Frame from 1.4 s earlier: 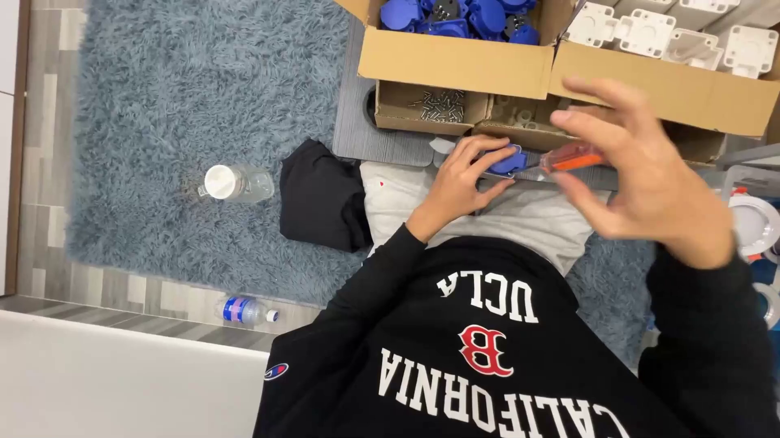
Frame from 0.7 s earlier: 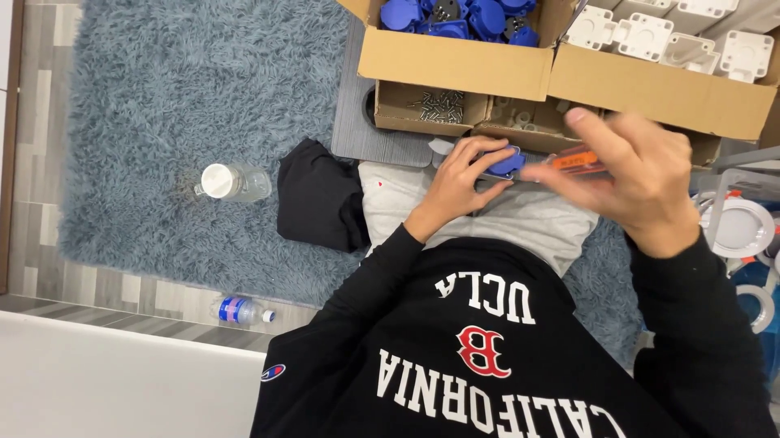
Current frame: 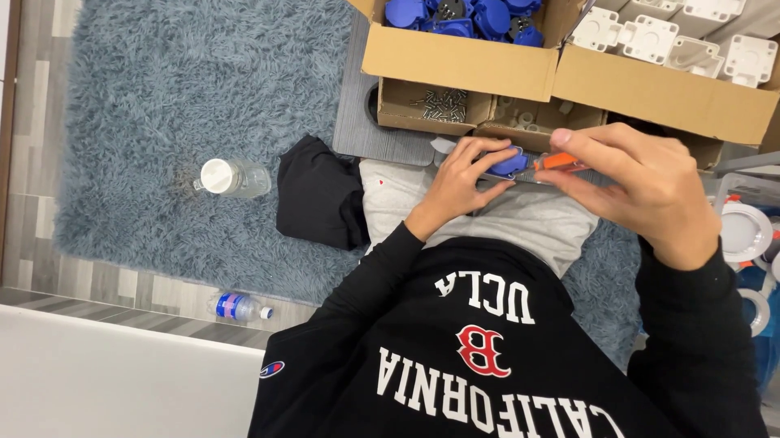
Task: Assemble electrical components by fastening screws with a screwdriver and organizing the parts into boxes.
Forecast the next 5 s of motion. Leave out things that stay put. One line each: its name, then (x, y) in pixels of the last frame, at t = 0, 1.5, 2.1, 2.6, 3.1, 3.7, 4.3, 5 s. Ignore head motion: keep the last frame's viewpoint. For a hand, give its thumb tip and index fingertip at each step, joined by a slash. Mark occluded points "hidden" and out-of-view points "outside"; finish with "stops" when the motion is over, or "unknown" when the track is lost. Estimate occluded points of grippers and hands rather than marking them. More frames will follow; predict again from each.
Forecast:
orange-handled screwdriver: (555, 163) (488, 106) (533, 106) (594, 159) (602, 163) (604, 165) (595, 170) (503, 174)
small metal screw: hidden hidden (439, 82) (462, 124) (469, 129) (469, 135) (467, 140) hidden
left hand: (513, 180)/(515, 151) (512, 175)/(507, 155) (518, 183)/(516, 149) (464, 140)/(458, 116) (462, 135)/(467, 127) (460, 138)/(462, 129) (459, 144)/(456, 136) (515, 191)/(527, 144)
right hand: (543, 171)/(558, 133) (492, 115)/(512, 108) (548, 110)/(584, 105) (636, 169)/(680, 171) (648, 172)/(689, 172) (651, 175)/(690, 174) (628, 180)/(676, 176) (495, 195)/(539, 142)

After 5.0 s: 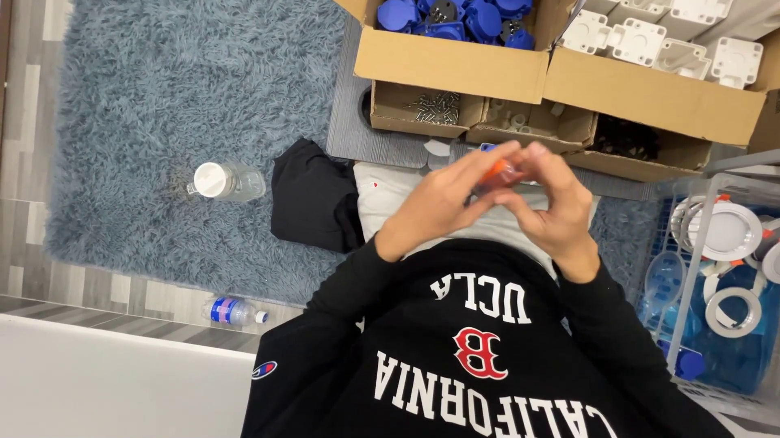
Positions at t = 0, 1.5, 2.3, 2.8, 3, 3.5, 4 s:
orange-handled screwdriver: (495, 174) (464, 125) (496, 137) (499, 132) (499, 130) (502, 134) (507, 138)
blue-capped socket in white housing: (489, 152) (496, 165) stops
left hand: (507, 191)/(518, 143) (493, 143)/(461, 91) (488, 129)/(529, 99) (503, 136)/(533, 102) (510, 138)/(529, 98) (498, 132)/(533, 97) (496, 133)/(537, 105)
right hand: (488, 195)/(531, 141) (479, 179)/(502, 154) stops

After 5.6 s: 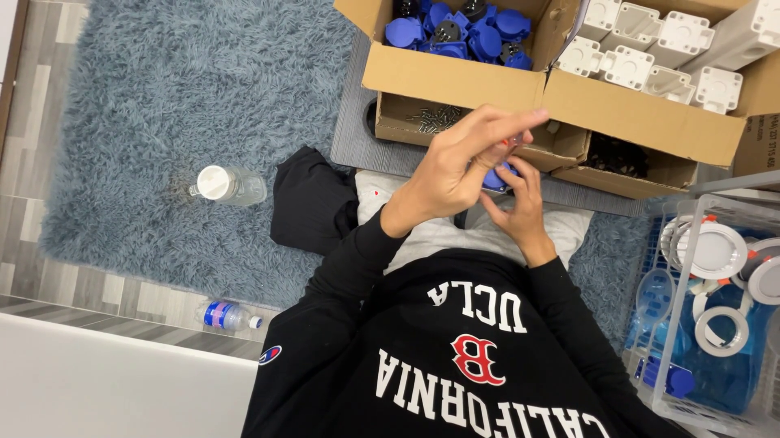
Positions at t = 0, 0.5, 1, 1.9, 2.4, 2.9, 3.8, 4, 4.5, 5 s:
orange-handled screwdriver: (507, 145) (514, 150) (505, 157) (518, 152) (516, 156) (519, 155) (505, 165) (511, 158) (511, 157) (504, 166)
left hand: (506, 142)/(541, 115) (510, 151)/(546, 127) (530, 172)/(542, 125) (522, 160)/(546, 125) (513, 152)/(551, 136) (515, 162)/(550, 132) (526, 178)/(541, 131) (510, 163)/(545, 132) (515, 167)/(546, 132) (524, 181)/(541, 136)

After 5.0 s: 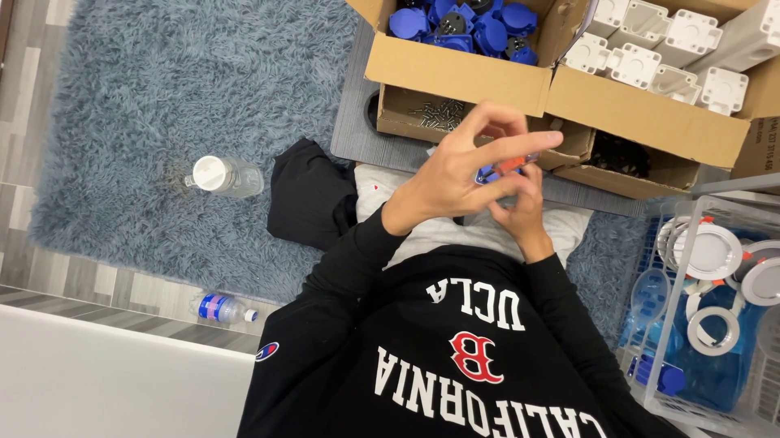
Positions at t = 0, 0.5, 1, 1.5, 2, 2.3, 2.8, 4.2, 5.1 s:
orange-handled screwdriver: (512, 164) (522, 158) (512, 160) (508, 153) (511, 156) (513, 157) (509, 147) (401, 97) (420, 161)
left hand: (532, 180)/(552, 134) (524, 164)/(553, 132) (504, 158)/(544, 133) (518, 167)/(538, 120) (517, 169)/(538, 128) (516, 168)/(540, 128) (522, 166)/(532, 112) (415, 98)/(386, 85) (430, 174)/(335, 126)

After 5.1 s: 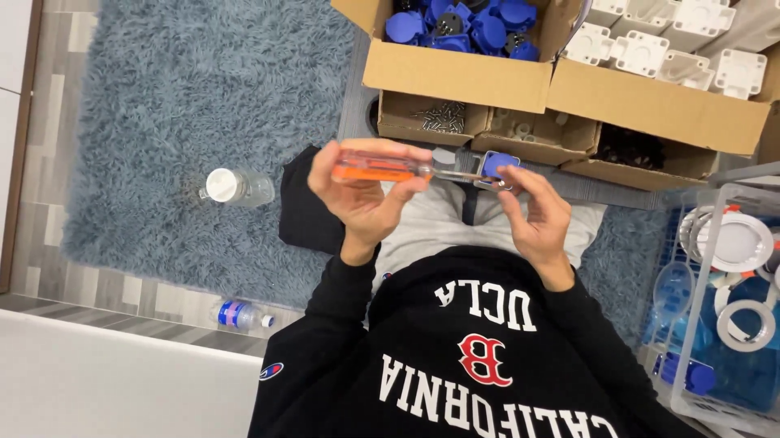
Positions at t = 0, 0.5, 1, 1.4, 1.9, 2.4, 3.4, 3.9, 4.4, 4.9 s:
orange-handled screwdriver: (412, 169) (421, 171) (424, 171) (434, 178) (435, 183) (414, 147) (507, 129) (514, 130) (508, 132) (518, 135)
small metal screw: (502, 184) (504, 184) (518, 198) (523, 209) (521, 211) (483, 153) hidden hidden hidden hidden
left hand: (424, 181)/(324, 140) (435, 184)/(340, 138) (434, 186)/(329, 140) (447, 187)/(346, 141) (442, 195)/(347, 152) (426, 150)/(353, 123) (531, 147)/(516, 99) (526, 130)/(543, 105) (534, 137)/(542, 94) (531, 139)/(547, 103)
right hand: (499, 191)/(507, 167) (510, 186)/(513, 176) (524, 200)/(529, 195) (522, 211)/(534, 215) (520, 213)/(534, 219) (473, 171)/(500, 156) (490, 183)/(506, 176) (488, 183)/(504, 172) stops

